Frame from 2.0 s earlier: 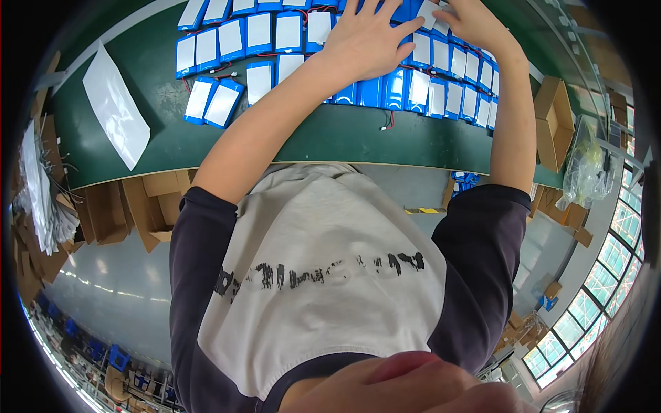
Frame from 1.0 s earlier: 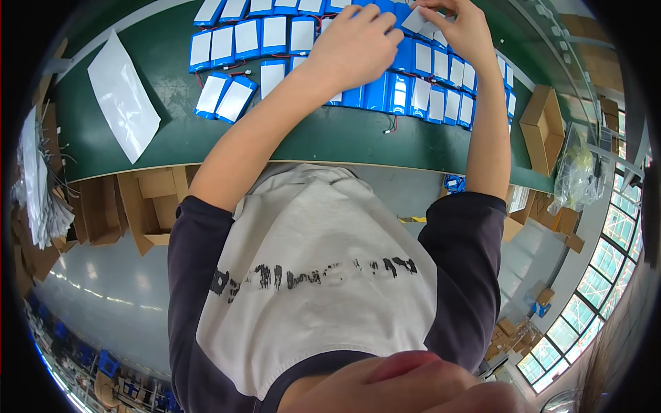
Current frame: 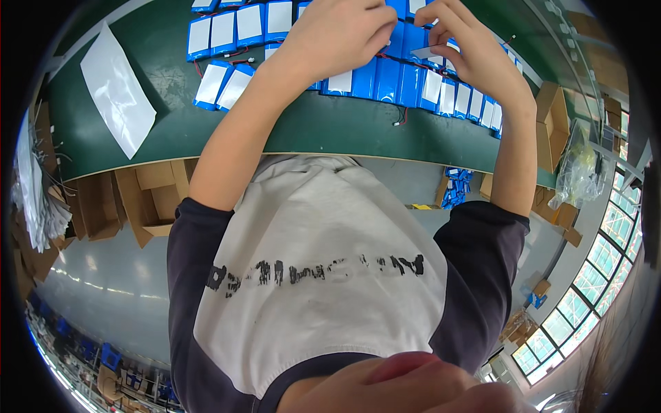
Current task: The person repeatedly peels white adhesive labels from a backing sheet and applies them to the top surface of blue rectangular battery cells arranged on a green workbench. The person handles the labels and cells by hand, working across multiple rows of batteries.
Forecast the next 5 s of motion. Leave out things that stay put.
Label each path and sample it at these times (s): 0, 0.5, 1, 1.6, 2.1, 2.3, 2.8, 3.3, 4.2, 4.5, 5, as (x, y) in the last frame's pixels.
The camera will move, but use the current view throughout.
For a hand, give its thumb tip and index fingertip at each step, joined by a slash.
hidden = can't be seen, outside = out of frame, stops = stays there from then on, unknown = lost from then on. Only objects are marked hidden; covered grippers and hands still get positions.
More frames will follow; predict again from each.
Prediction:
empty glossy white backing sheet: (118, 91) (118, 91) (118, 91) (118, 91) (118, 91) (118, 91) (118, 91) (118, 91) (118, 91) (123, 112) (27, 188)
left hand: (387, 35)/(383, 28) (392, 66)/(413, 54) (390, 68)/(408, 53) (403, 58)/(419, 40) (411, 66)/(433, 41) (345, 93)/(346, 82) (157, 122)/(160, 116) (43, 170)/(41, 180) (83, 117)/(57, 96) (148, 178)/(146, 152) unknown
right hand: (439, 48)/(424, 22) (417, 32)/(405, 13) (425, 55)/(429, 39) (431, 46)/(436, 38) (433, 84)/(460, 72) (384, 70)/(408, 52) (308, 73)/(310, 60) (302, 95)/(300, 90) (304, 96)/(302, 91) (305, 102)/(303, 97) (300, 103)/(298, 98)

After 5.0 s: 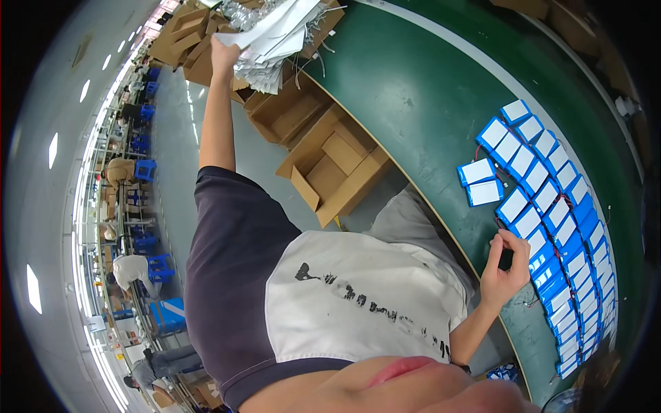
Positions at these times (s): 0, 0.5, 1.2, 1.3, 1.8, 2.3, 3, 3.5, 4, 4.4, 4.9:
empty glossy white backing sheet: (271, 28) (288, 22) (295, 22) stops
white label sheet: hidden hidden hidden hidden hidden (491, 139) (481, 183) (481, 186) (523, 211) (486, 203) (483, 212)
stack of white label sheets: hidden hidden hidden hidden hidden (395, 123) (423, 152) hidden hidden hidden hidden
left hand: (235, 43)/(221, 34) outside unknown
right hand: (498, 237)/(501, 234) (502, 236)/(505, 232) (504, 230)/(506, 229) (506, 232)/(508, 231) (512, 234)/(513, 232) (510, 158)/(521, 131) (483, 203)/(493, 185) (479, 209)/(488, 190) (531, 232)/(542, 213) (502, 222)/(531, 199) (535, 203)/(515, 195)

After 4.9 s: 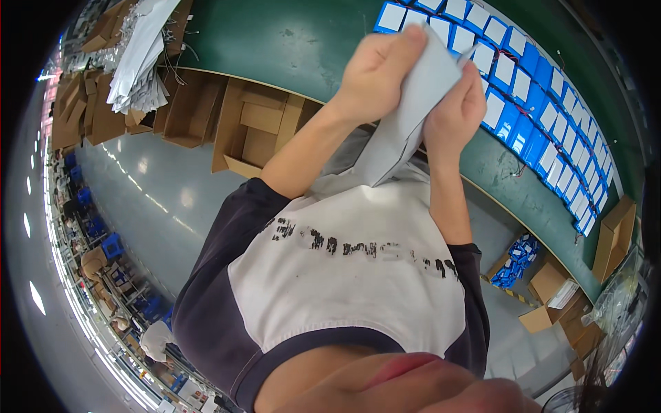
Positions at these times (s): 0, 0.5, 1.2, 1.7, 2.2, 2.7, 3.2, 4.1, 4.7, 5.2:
white label sheet: (415, 98) (439, 93) (430, 110) (429, 90) (415, 114) (422, 95) (456, 45) (487, 28) (559, 18) (444, 56)
bunch of white adhesive labels: hidden hidden hidden hidden (543, 145) (549, 77) (558, 74) (571, 48) (544, 66) (539, 72)
left hand: (402, 28)/(419, 70) (424, 89)/(405, 83) (424, 149)/(433, 88) (417, 128)/(427, 79) (405, 83)/(424, 61) (490, 96)/(490, 89) (529, 42)/(517, 38) (552, 11)/(543, 0) unknown
right hand: (471, 65)/(443, 67) (492, 78)/(512, 78) (454, 99)/(478, 82) (456, 111)/(469, 84) (560, 132)/(560, 125) (558, 66)/(558, 69) (566, 64)/(566, 71) (574, 34)/(577, 36) (549, 57)/(547, 61) (543, 64)/(545, 63)

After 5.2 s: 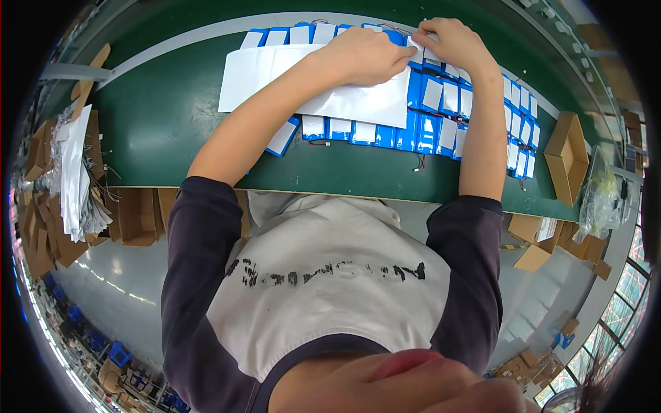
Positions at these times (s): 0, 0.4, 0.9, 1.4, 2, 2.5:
white label sheet: (315, 85) (320, 70) (311, 155) (322, 150) (290, 183) (292, 171)
bunch of white adhesive labels: (419, 47) (445, 33) (439, 138) (453, 117) (392, 131) (389, 126)
left hand: (404, 61)/(404, 55) (408, 50)/(407, 45) (397, 151)/(407, 138) (409, 149)/(422, 137) (368, 159)/(381, 141) (368, 145)/(382, 133)
right hand: (419, 38)/(423, 35) (453, 27)/outside (437, 125)/(438, 115) (466, 114)/(463, 97) (397, 117)/(376, 108) (437, 103)/(425, 82)

